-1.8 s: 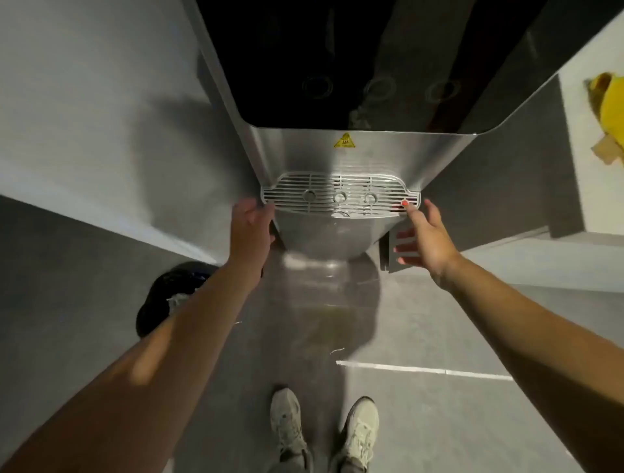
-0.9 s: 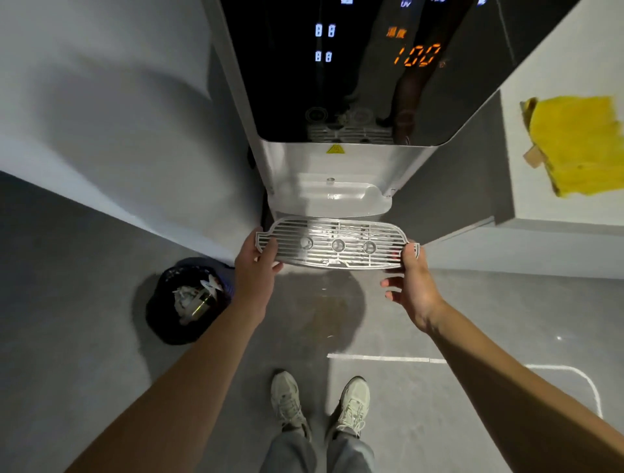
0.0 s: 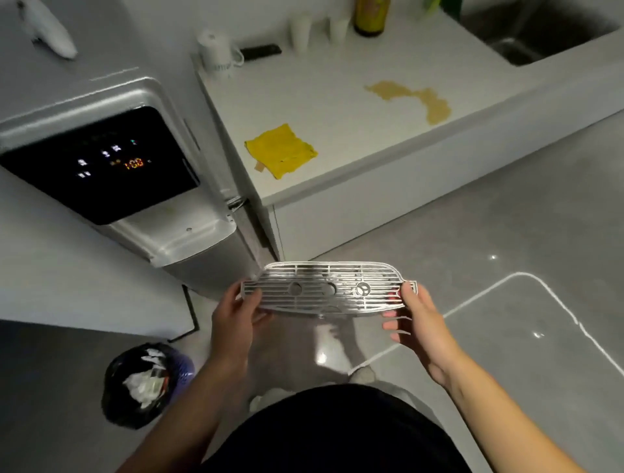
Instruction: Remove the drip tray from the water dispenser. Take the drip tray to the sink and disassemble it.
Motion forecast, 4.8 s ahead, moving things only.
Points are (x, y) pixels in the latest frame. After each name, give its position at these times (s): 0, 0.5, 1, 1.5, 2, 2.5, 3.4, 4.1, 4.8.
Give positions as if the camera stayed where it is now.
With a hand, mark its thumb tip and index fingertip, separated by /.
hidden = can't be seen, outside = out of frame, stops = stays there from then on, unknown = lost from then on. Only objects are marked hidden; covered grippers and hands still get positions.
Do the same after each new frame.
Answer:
gray drip tray base: (330, 293) (508, 237) (615, 172) outside outside (623, 12) outside outside (547, 10)
slotted drip tray grid with red float: (330, 289) (499, 237) (605, 178) outside outside (614, 22) outside outside outside
left hand: (256, 294)/(257, 282) (440, 213)/(445, 210) (551, 142)/(557, 137) (594, 90)/(593, 87) (596, 45)/(594, 44) (582, 12)/(570, 17) outside/(551, 1) outside (534, 11)/(529, 15)
right hand: (404, 283)/(390, 290) (594, 255)/(571, 260) outside outside outside outside outside outside outside

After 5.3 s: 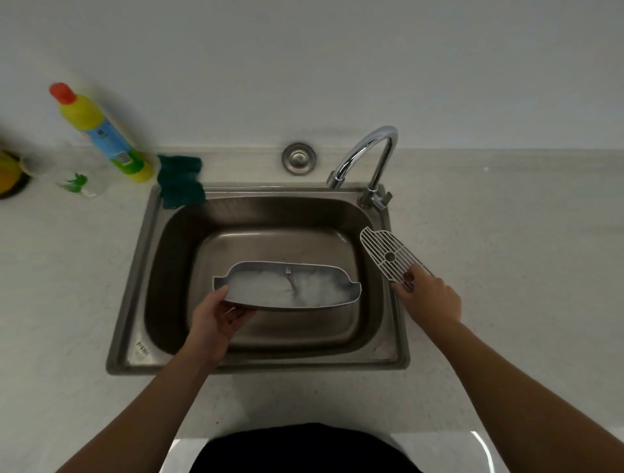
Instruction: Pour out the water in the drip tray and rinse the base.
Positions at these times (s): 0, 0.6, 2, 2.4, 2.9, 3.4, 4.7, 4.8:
gray drip tray base: (288, 286) (255, 259) (229, 234) (268, 240) (297, 230) (304, 226) (313, 239) (311, 235)
chrome faucet handle: (385, 199) (385, 199) (385, 199) (383, 203) (377, 199) (366, 191) stops
left hand: (228, 289)/(237, 286) (193, 257)/(200, 252) (206, 253)/(194, 227) (201, 246)/(212, 248) (228, 234)/(244, 238) (239, 239)/(255, 240) (257, 274)/(263, 259) (250, 260)/(255, 247)
right hand: (395, 283)/(408, 282) (363, 291)/(365, 292) (353, 284)/(350, 281) (379, 212)/(382, 202) (378, 206)/(376, 204) (374, 206)/(364, 215) (347, 221)/(363, 198) (351, 227)/(365, 205)

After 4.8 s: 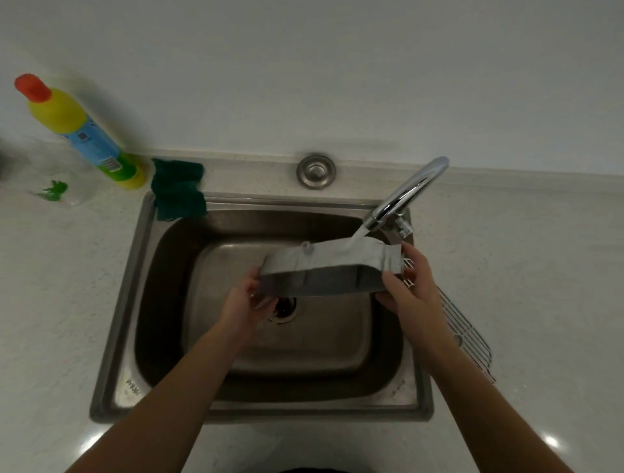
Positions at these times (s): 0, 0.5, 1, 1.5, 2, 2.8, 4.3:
gray drip tray base: (331, 267) (297, 257) (287, 253) (311, 258) (318, 253) (327, 267) (254, 263)
left hand: (258, 287)/(263, 271) (227, 284)/(236, 281) (232, 242)/(209, 224) (230, 284)/(232, 255) (238, 252)/(231, 234) (249, 269)/(257, 274) (259, 277)/(239, 232)
right hand: (384, 269)/(400, 242) (358, 224)/(370, 238) (355, 254)/(337, 270) (378, 251)/(375, 239) (400, 271)/(391, 243) (377, 264)/(396, 226) (394, 231)/(391, 223)

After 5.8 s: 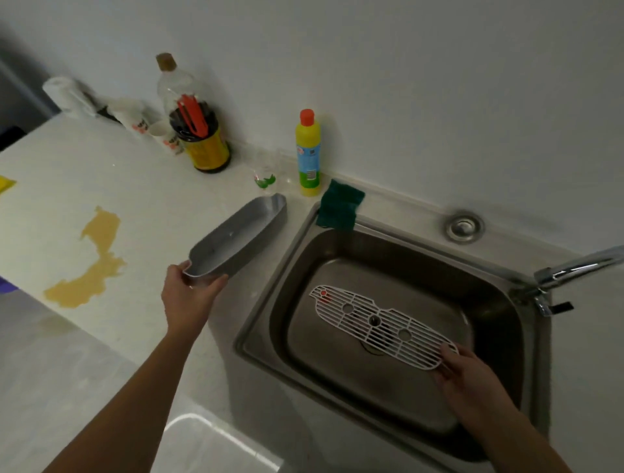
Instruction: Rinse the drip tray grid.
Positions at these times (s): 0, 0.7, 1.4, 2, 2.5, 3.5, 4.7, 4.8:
slotted drip tray grid with red float: (378, 324) (398, 317) (488, 293) (503, 288) (520, 314) (470, 293) (469, 277) (466, 279)
chrome faucet handle: (559, 308) (559, 308) (572, 306) (551, 304) stops
left hand: (227, 277)/(196, 268) (305, 283)/(293, 272) (386, 270)/(395, 264) (391, 268)/(405, 263) (411, 273)/(422, 274) (386, 312)/(385, 289) (366, 282)/(373, 287) (358, 281)/(367, 288)
right hand: (437, 348)/(427, 339) (464, 344)/(457, 336) (554, 307)/(566, 300) (541, 317)/(530, 318) (558, 363)/(555, 360) (499, 288)/(490, 287) (511, 303)/(499, 298) (508, 302)/(497, 298)

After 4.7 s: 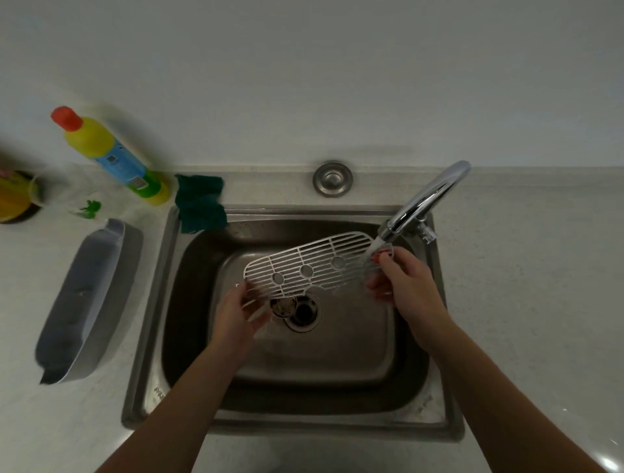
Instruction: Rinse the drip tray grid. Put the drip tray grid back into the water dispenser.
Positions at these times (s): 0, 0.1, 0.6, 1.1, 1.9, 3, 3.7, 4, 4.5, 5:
slotted drip tray grid with red float: (308, 267) (306, 271) (347, 279) (367, 268) (319, 274) (271, 265) (264, 299) (268, 343) (171, 339) (64, 299)
left hand: (247, 285)/(259, 284) (240, 285)/(254, 287) (288, 288)/(296, 294) (292, 241)/(304, 239) (255, 271)/(250, 256) (232, 269)/(236, 251) (237, 315)/(236, 291) (222, 353)/(220, 329) (76, 411)/(72, 397) (56, 378)/(5, 381)
right hand: (381, 256)/(370, 256) (377, 258)/(366, 258) (415, 263)/(404, 265) (460, 284)/(429, 285) (395, 288)/(395, 269) (405, 258)/(405, 238) (372, 340)/(369, 333) (361, 358)/(366, 327) (249, 319)/(249, 267) (117, 257)/(99, 221)

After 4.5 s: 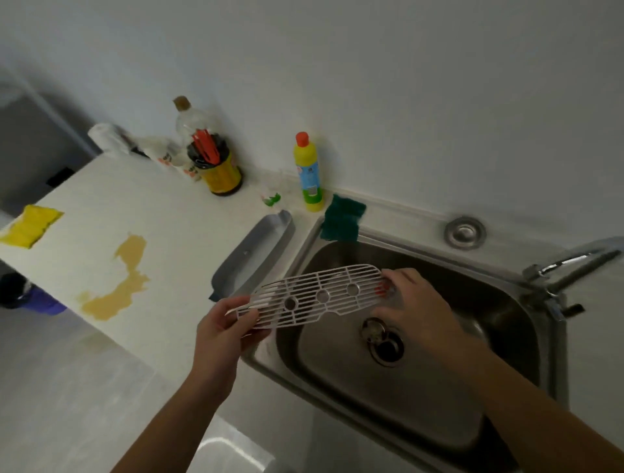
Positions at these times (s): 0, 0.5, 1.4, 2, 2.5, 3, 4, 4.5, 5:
gray drip tray base: (253, 256) (253, 256) (248, 258) (253, 262) (245, 272) (171, 352) outside outside outside
slotted drip tray grid with red float: (317, 295) (246, 248) (247, 255) (252, 260) (244, 269) (170, 348) outside outside outside
left hand: (252, 313)/(256, 301) (223, 297)/(201, 283) (203, 281)/(197, 270) (195, 278)/(198, 281) (187, 280)/(187, 272) (83, 377)/(90, 365) outside outside outside
right hand: (371, 309)/(381, 271) (285, 233)/(282, 207) (286, 255)/(291, 228) (287, 237)/(299, 237) (291, 257)/(296, 258) (240, 335)/(245, 334) outside outside outside

